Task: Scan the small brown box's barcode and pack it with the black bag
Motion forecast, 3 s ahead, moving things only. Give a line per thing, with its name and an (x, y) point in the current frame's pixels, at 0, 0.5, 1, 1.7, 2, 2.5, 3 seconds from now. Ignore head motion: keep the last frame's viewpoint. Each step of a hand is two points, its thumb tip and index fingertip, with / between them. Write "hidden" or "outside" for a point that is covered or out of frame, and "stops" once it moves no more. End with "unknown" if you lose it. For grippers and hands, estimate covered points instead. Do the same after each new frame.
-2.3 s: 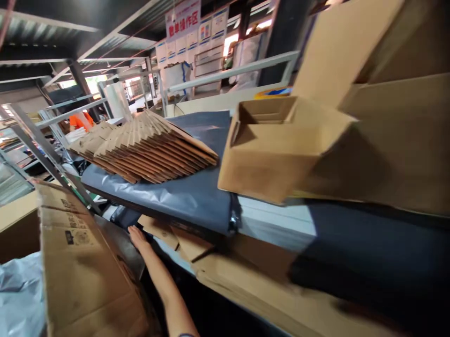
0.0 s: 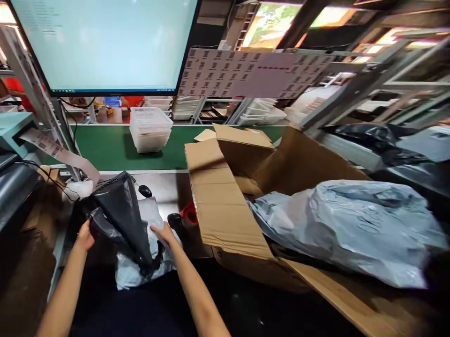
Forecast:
black plastic mailer bag: (121, 220) (118, 247) (127, 228) (135, 210) (135, 209) (137, 203) (138, 211)
light grey parcel with barcode: hidden (163, 239) (190, 212) (211, 285) (197, 292) (186, 290) (173, 283)
left hand: (95, 219)/(100, 217) (86, 247)/(91, 241) unknown

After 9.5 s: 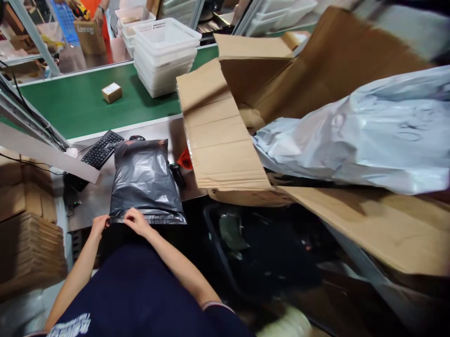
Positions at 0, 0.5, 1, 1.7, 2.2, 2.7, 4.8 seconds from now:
black plastic mailer bag: (144, 181) (137, 185) (137, 185) (144, 175) (146, 169) (144, 171) (152, 171)

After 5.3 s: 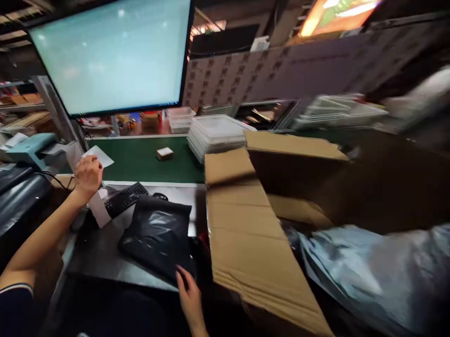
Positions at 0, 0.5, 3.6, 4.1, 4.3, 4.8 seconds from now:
white shipping label: (98, 157) (153, 238) hidden hidden hidden hidden
black item in clear plastic bag: hidden hidden hidden (312, 269) (312, 269) (299, 258)
left hand: (99, 170)/(100, 169) (138, 236)/(138, 239) outside (281, 301)/(294, 300) outside/(356, 328) outside/(316, 323)

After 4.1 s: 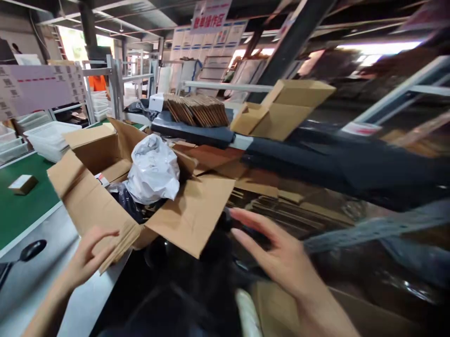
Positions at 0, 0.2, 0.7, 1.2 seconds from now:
black item in clear plastic bag: (130, 203) (130, 203) (123, 201) (121, 183)
left hand: (109, 251)/(116, 239) (138, 238)/(139, 217) (143, 253)/(139, 227) (134, 239)/(131, 215)
right hand: (239, 234)/(240, 214) (138, 198)/(139, 188) (108, 200)/(117, 192) (125, 166)/(123, 166)

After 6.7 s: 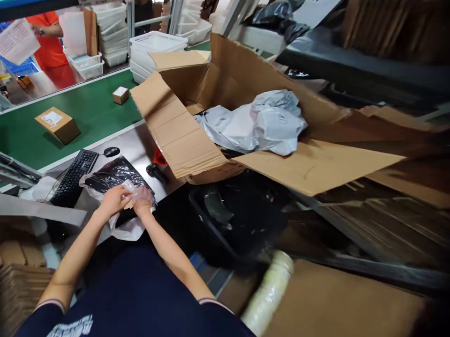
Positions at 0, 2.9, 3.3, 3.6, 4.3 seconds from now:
black item in clear plastic bag: (120, 189) (131, 199) (112, 179) stops
small brown box with barcode: hidden (187, 246) (134, 201) (126, 196) (135, 190)
left hand: (128, 198)/(131, 195) (116, 204)/(112, 195) (132, 184)/(131, 187) (125, 177)/(123, 182) (132, 169)/(129, 176)
right hand: (132, 199)/(134, 192) (178, 238)/(181, 231) (131, 186)/(134, 185) (131, 174)/(137, 181) (134, 168)/(138, 175)

